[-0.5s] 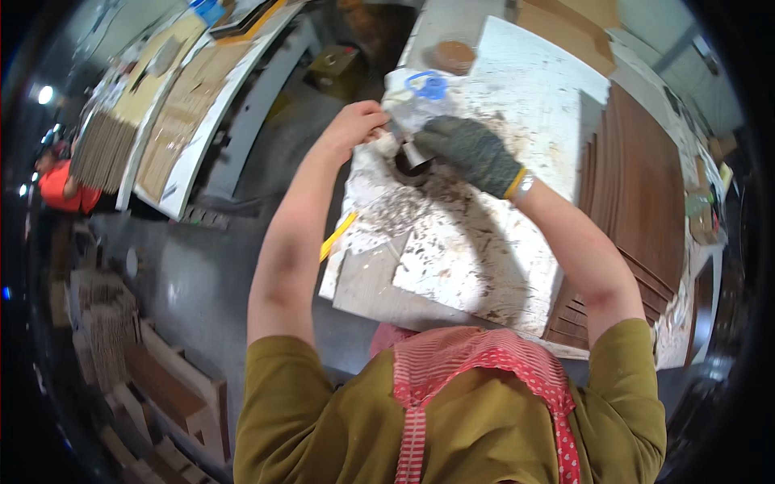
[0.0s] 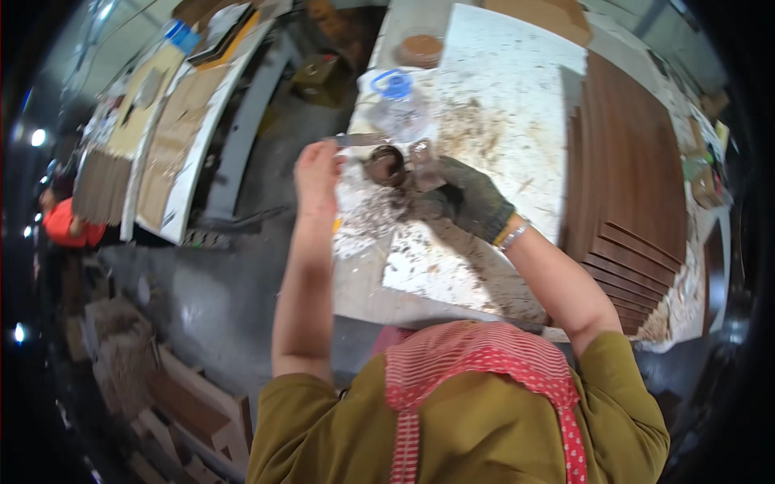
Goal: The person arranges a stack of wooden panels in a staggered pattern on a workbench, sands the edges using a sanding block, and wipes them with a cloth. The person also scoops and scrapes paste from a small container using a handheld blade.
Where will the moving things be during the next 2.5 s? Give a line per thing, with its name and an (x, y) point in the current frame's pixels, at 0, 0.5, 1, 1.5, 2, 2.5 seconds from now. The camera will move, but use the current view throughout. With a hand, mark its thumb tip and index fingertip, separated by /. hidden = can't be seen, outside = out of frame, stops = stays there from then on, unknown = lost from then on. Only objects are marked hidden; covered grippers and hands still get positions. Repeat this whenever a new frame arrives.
narrow metal blade: (360, 139) (374, 159) (365, 152) (368, 144) (374, 154) (353, 147)
small rectangular paste-stained scraper: (425, 166) (409, 176) (424, 148) (411, 139) (413, 155) (460, 209)
left hand: (331, 144)/(331, 143) (356, 172)/(353, 177) (343, 153)/(341, 160) (349, 134)/(344, 138) (363, 142)/(359, 141) (347, 150)/(342, 141)
right hand: (437, 165)/(423, 166) (424, 175)/(401, 178) (429, 160)/(423, 151) (429, 149)/(416, 126) (435, 170)/(421, 146) (468, 225)/(465, 190)

